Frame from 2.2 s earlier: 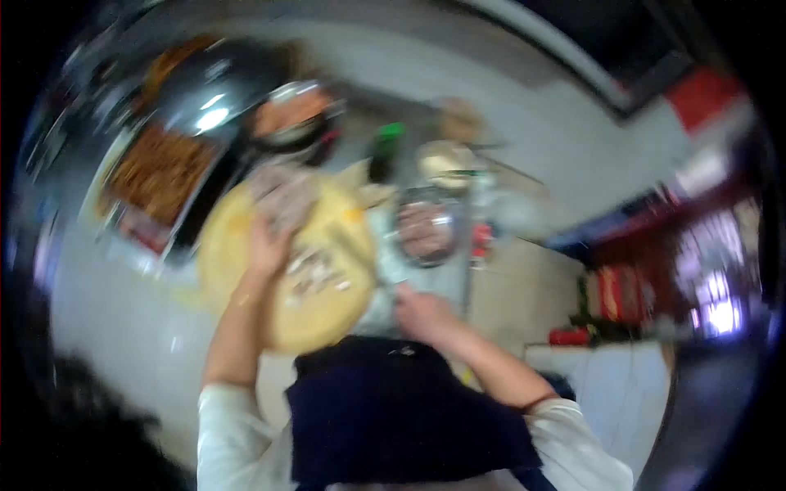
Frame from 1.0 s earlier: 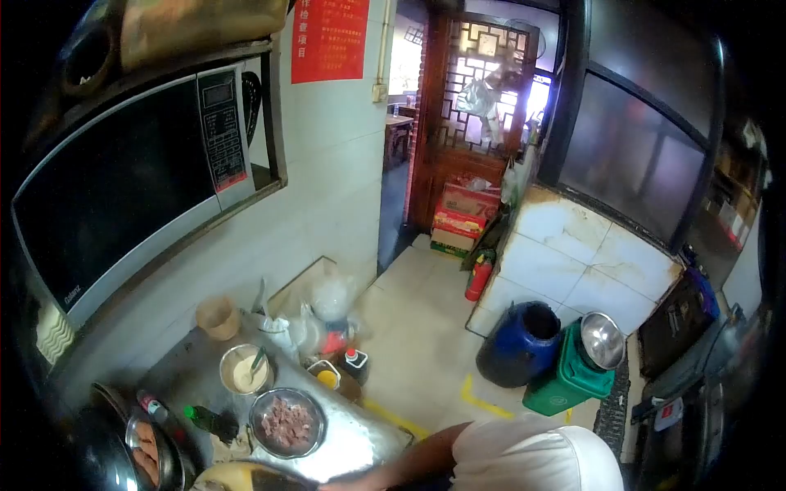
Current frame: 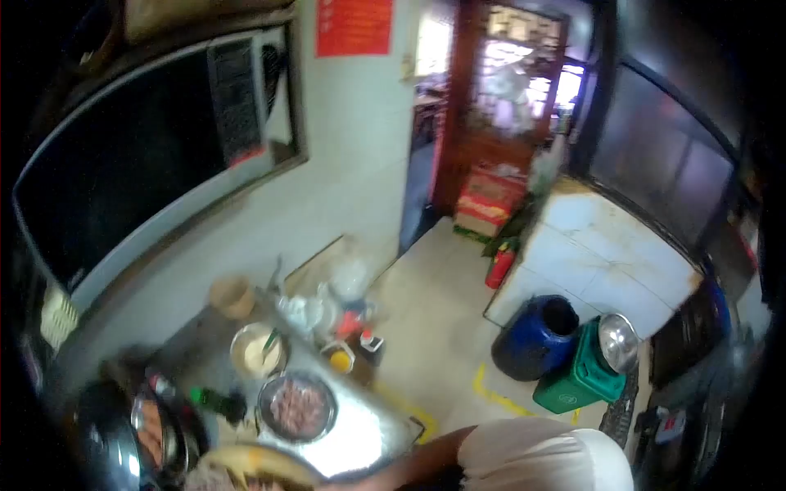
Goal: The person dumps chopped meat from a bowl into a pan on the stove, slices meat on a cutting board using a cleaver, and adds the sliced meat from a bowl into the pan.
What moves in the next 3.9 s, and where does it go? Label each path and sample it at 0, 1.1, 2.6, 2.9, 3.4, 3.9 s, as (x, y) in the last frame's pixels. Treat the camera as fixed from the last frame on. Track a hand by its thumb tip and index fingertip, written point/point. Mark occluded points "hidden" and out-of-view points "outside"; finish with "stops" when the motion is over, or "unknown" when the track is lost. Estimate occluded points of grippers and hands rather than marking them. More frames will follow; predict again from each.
cleaver with wooden handle: hidden (295, 435) (291, 481) (330, 393) (324, 389) (333, 375)

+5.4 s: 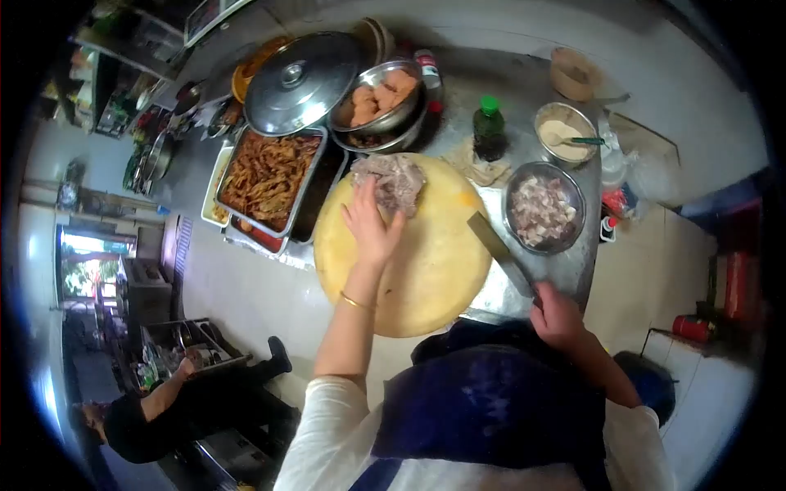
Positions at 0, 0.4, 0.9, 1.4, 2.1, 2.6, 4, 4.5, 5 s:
cleaver with wooden handle: (501, 254) (500, 256) (499, 252) (502, 248) (506, 242) hidden (507, 246) (439, 260) (416, 265)
large chunk of boiled meat: (392, 183) (405, 186) (377, 243) (380, 253) hidden hidden (418, 232) (392, 227) (397, 238)
left hand: (400, 213)/(373, 179) (415, 186)/(398, 154) (374, 273)/(342, 253) (372, 248)/(385, 230) (480, 246)/(471, 222) unknown
right hand: (534, 308)/(537, 288) (531, 311)/(534, 291) (527, 305)/(528, 285) (521, 297)/(520, 289) (528, 295)/(530, 280) unknown

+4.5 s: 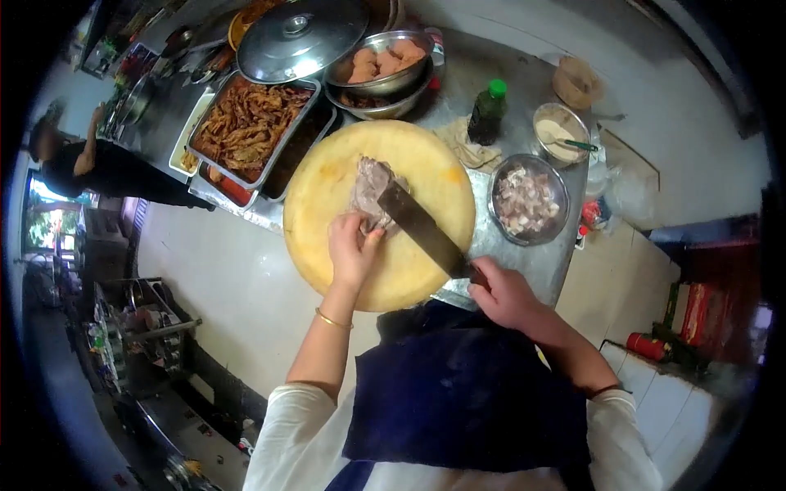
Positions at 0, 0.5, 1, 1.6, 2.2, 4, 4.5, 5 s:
cleaver with wooden handle: (425, 231) (399, 233) (355, 230) (418, 257) (419, 235) hidden hidden hidden
shallow steel bowl: (528, 200) (528, 200) (528, 200) (528, 200) (528, 200) outside outside outside
large chunk of boiled meat: (375, 193) (377, 205) (373, 211) (362, 175) (362, 175) hidden hidden hidden
small piece of boiled meat: hidden hidden hidden (330, 241) (335, 217) hidden hidden hidden
chopped meat pieces: (527, 200) (527, 200) (527, 200) (527, 200) (527, 200) outside outside outside
left hand: (379, 232)/(366, 218) (372, 248)/(361, 238) (371, 247)/(358, 240) (331, 241)/(319, 231) (336, 235)/(316, 215) (511, 454)/(530, 453) (483, 482)/(491, 479) outside
right hand: (473, 289)/(474, 265) (458, 269)/(460, 249) (406, 251)/(410, 235) (470, 287)/(472, 271) (462, 266)/(452, 242) outside outside outside

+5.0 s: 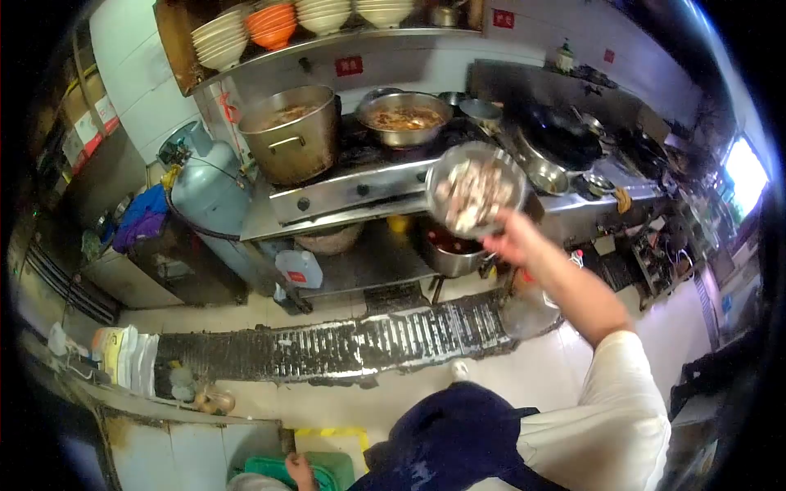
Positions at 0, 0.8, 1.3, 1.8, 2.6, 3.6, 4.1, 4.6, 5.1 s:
shallow steel bowl: (475, 189) (403, 84) (435, 87) (365, 179) (322, 262) (302, 295) (274, 251) (257, 243) (245, 212)
wooden chopsticks: hidden hidden hidden hidden (513, 170) (427, 117) (432, 118) (421, 119) (402, 123)
chopped meat pieces: (474, 193) (413, 120) (413, 120) (413, 120) (413, 120) (413, 120) (413, 120) hidden hidden
left hand: (298, 452)/(290, 450) (353, 399)/(343, 405) (331, 279)/(327, 276) (348, 220)/(344, 221) (311, 300)/(314, 300) (309, 333)/(308, 334) (270, 290)/(274, 291) (248, 275)/(252, 279) (240, 237)/(241, 239)
right hand: (491, 215)/(484, 213) (428, 85)/(419, 74) (440, 103)/(438, 110) (375, 223)/(376, 223) (523, 195)/(519, 187) (428, 105)/(429, 107) (434, 106)/(435, 110) (425, 107)/(427, 111) (399, 109)/(400, 115)

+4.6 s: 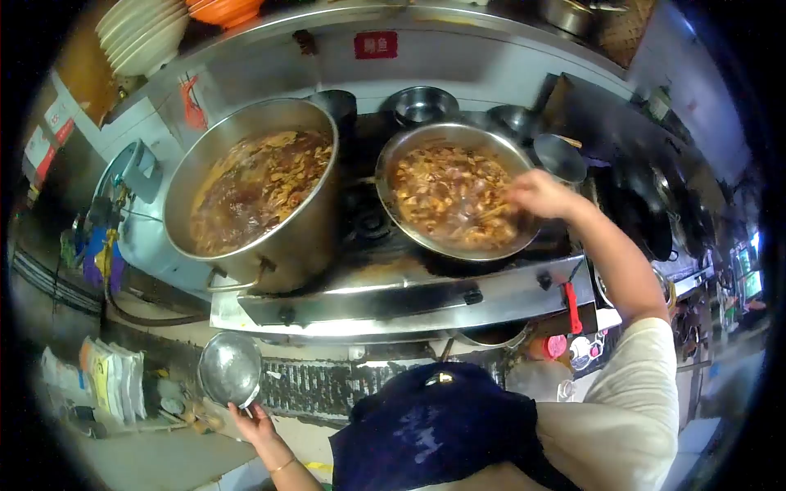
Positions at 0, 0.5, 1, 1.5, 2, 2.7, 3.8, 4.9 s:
shallow steel bowl: (230, 369) (208, 313) (219, 287) (219, 287) (219, 287) (226, 293) (243, 378) outside
wooden chopsticks: (494, 200) (459, 198) (467, 182) (506, 204) (479, 211) (435, 199) (579, 194) hidden
left hand: (227, 402)/(232, 396) (207, 338)/(210, 337) (288, 324)/(277, 322) (285, 340)/(274, 337) (241, 366)/(235, 365) (220, 305)/(229, 309) (257, 395)/(253, 392) outside
right hand: (511, 194)/(511, 199) (463, 184)/(461, 192) (482, 173)/(481, 177) (514, 193)/(514, 199) (492, 199)/(489, 203) (447, 198)/(441, 197) (611, 217)/(604, 215) unknown

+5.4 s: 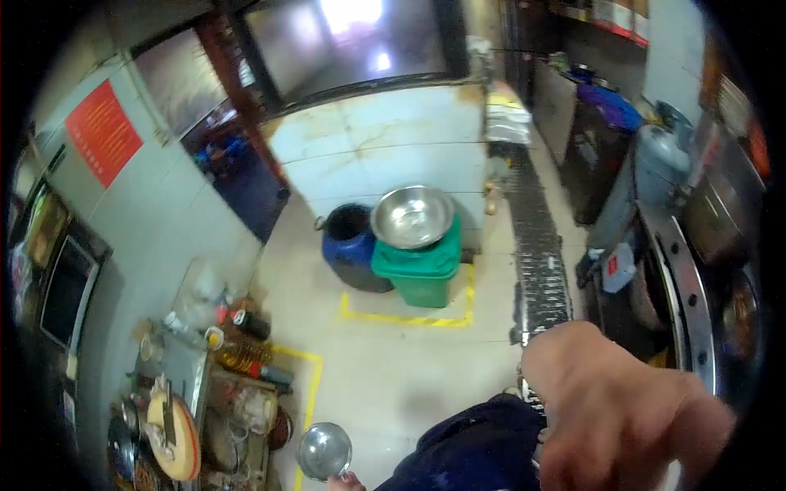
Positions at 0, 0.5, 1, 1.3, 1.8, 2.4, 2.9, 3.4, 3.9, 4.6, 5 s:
cleaver with wooden handle: (168, 423) (168, 423) (168, 423) (168, 423) (168, 423) (168, 423) (171, 426) (174, 426) (165, 419) (166, 431) (170, 440)
shallow steel bowl: (324, 450) (303, 440) (258, 446) (218, 416) (182, 363) (165, 369) stops
small piece of boiled meat: hidden hidden (171, 456) (171, 456) (171, 456) (169, 457) (178, 471) (172, 468) (175, 459) (184, 446) (183, 444)
left hand: (346, 469)/(339, 466) (309, 462)/(312, 458) (277, 463)/(278, 463) (229, 436)/(232, 438) (187, 375)/(190, 377) (163, 444)/(158, 448) (168, 470)/(166, 469) (161, 469)/(160, 468) (162, 458)/(162, 460) (179, 449)/(174, 450) (176, 444)/(170, 444)

